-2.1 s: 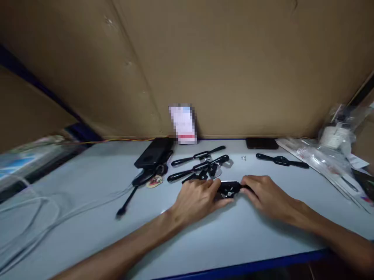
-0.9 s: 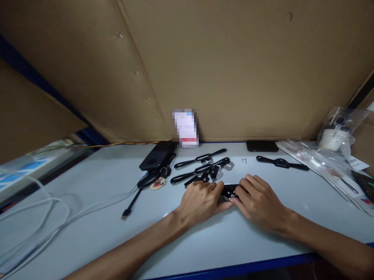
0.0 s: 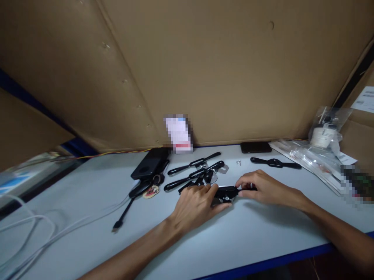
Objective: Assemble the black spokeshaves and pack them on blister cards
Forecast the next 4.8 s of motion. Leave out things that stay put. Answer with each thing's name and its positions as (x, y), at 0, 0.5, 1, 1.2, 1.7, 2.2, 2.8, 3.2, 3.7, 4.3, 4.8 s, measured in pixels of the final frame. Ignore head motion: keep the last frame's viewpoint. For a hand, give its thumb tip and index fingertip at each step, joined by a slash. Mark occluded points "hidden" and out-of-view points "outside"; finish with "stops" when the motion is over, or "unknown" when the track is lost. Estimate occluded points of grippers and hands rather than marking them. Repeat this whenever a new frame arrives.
black spokeshave: (226, 194) (225, 193) (225, 195) (226, 195) (271, 175) (283, 170) stops
black spokeshave: (196, 175) (196, 175) (196, 175) (196, 175) (196, 175) (200, 172) (197, 173) (200, 171) (224, 199) stops
small silver screw: (238, 163) (238, 163) (238, 163) (238, 163) (238, 163) (238, 163) (245, 159) (250, 157) (236, 180) (243, 170) hidden
left hand: (229, 203)/(213, 196) (229, 203)/(212, 199) (229, 204)/(212, 200) (229, 204)/(213, 198) (203, 172)/(205, 169) (199, 177)/(197, 173) (202, 178)/(198, 174) (204, 176)/(201, 171) (220, 210)/(223, 198) (223, 208)/(227, 194) (223, 209)/(228, 192)
right hand: (240, 193)/(236, 191) (236, 195)/(241, 196) (245, 194)/(241, 198) (241, 192)/(241, 198) (282, 168)/(277, 172) (256, 162)/(253, 165) (242, 167)/(241, 170) (250, 157)/(250, 160) (236, 179)/(233, 182) (244, 171)/(241, 171) (231, 172)/(225, 169)

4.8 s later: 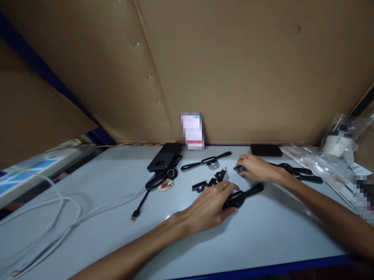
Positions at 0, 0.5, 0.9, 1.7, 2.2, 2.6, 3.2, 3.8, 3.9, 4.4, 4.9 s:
black spokeshave: (236, 199) (236, 198) (235, 189) (238, 199) (240, 205) (240, 203) (238, 201) (240, 201) stops
slotted steel blade: (238, 169) (245, 169) (260, 161) (249, 178) (242, 191) (238, 194) (238, 203) (240, 205) stops
small silver screw: hidden hidden hidden hidden hidden hidden (256, 174) (256, 174) (256, 174) (254, 173) (242, 175)
left hand: (233, 209)/(238, 193) (236, 203)/(237, 198) (230, 190)/(234, 191) unknown
right hand: (241, 173)/(235, 170) (244, 175)/(242, 167) (255, 158)/(254, 160) unknown

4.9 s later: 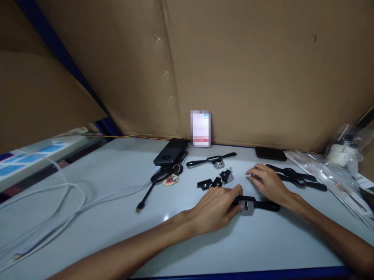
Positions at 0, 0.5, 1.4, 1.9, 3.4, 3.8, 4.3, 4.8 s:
small silver screw: (248, 176) hidden hidden (263, 176) (248, 198) (246, 201) stops
black cap iron: (225, 175) (224, 175) (251, 190) (247, 205) (248, 205) (246, 205) (243, 204) (247, 206)
left hand: (239, 206)/(239, 198) (239, 206)/(238, 198) (240, 204)/(240, 200) (241, 214)/(236, 201) stops
right hand: (250, 176)/(245, 176) (227, 171)/(224, 175) (255, 190)/(246, 186) (246, 199)/(237, 201) (250, 197)/(245, 203) (246, 201)/(244, 208) (247, 205)/(243, 212) (246, 195)/(245, 196)

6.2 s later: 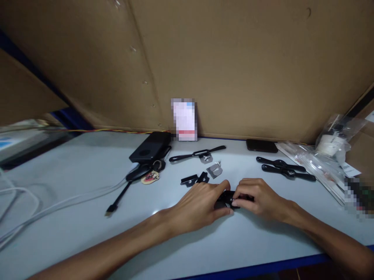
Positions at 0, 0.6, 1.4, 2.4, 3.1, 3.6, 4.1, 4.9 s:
black spokeshave: (230, 198) (233, 198) (231, 198) (232, 198) (231, 198) (233, 200) (230, 200) (271, 185)
left hand: (229, 210)/(226, 196) (230, 209)/(226, 196) (229, 209)/(227, 196) (229, 210)/(226, 196) (229, 210)/(227, 195) (234, 210)/(227, 200) (232, 205)/(225, 201) (204, 156)/(207, 151)
right hand: (232, 203)/(235, 205) (236, 193)/(241, 205) (234, 199)/(246, 216) (233, 197)/(243, 212) (232, 195)/(239, 209) (234, 195)/(246, 209) (234, 199)/(236, 204) (271, 180)/(275, 191)

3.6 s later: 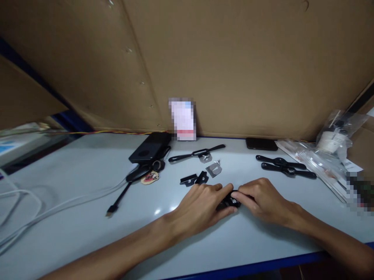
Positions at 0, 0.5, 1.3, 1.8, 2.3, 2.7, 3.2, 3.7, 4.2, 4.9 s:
black spokeshave: (231, 198) (229, 199) (270, 183) (297, 185) stops
black spokeshave: (199, 152) (199, 152) (199, 152) (199, 152) (193, 147) (222, 196) (234, 200) stops
slotted steel blade: (214, 169) (214, 169) (214, 169) (214, 169) (214, 169) (244, 170) (248, 178) (236, 185) (235, 187) (234, 201)
left hand: (234, 209)/(227, 199) (231, 204)/(224, 200) (202, 155)/(206, 150) (197, 156)/(202, 156) (194, 150)/(198, 146) (217, 198)/(220, 201) (226, 206)/(236, 190) (227, 204)/(230, 194) (228, 205)/(227, 199) (232, 208)/(231, 194)
right hand: (233, 194)/(245, 208) (233, 197)/(236, 203) (270, 179)/(275, 189) (246, 176)/(247, 184) (219, 200)/(212, 175) (246, 175)/(239, 171) (249, 182)/(248, 174) (239, 182)/(238, 178) (239, 182)/(236, 179) (235, 185)/(235, 190)

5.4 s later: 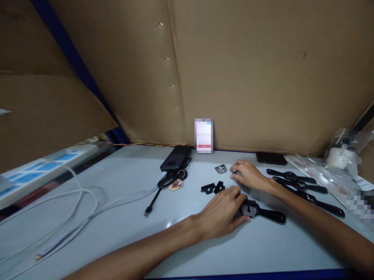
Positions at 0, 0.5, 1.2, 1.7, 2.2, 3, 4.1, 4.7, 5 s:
black spokeshave: (250, 208) (249, 208) (248, 212) (239, 212) (245, 212) (239, 211) (242, 210) (247, 212) (248, 211)
slotted steel blade: (249, 211) (247, 211) (244, 218) (244, 217) (243, 216) hidden (241, 212) (246, 215) (247, 215)
small silver screw: (233, 171) (254, 184) (249, 207) (249, 210) (249, 212) hidden hidden (250, 211) (249, 213)
left hand: (248, 219)/(247, 204) (246, 217)/(247, 203) (243, 220)/(244, 212) (245, 218)/(242, 215) (248, 218)/(245, 212) (244, 216)/(243, 212) (247, 216)/(245, 211) stops
right hand: (232, 175)/(230, 172) (254, 190)/(251, 187) (249, 208)/(249, 214) (249, 216)/(245, 221) (248, 220)/(245, 215) (246, 213)/(249, 217) (246, 213)/(252, 218) (248, 206)/(253, 218) (247, 201)/(258, 216)

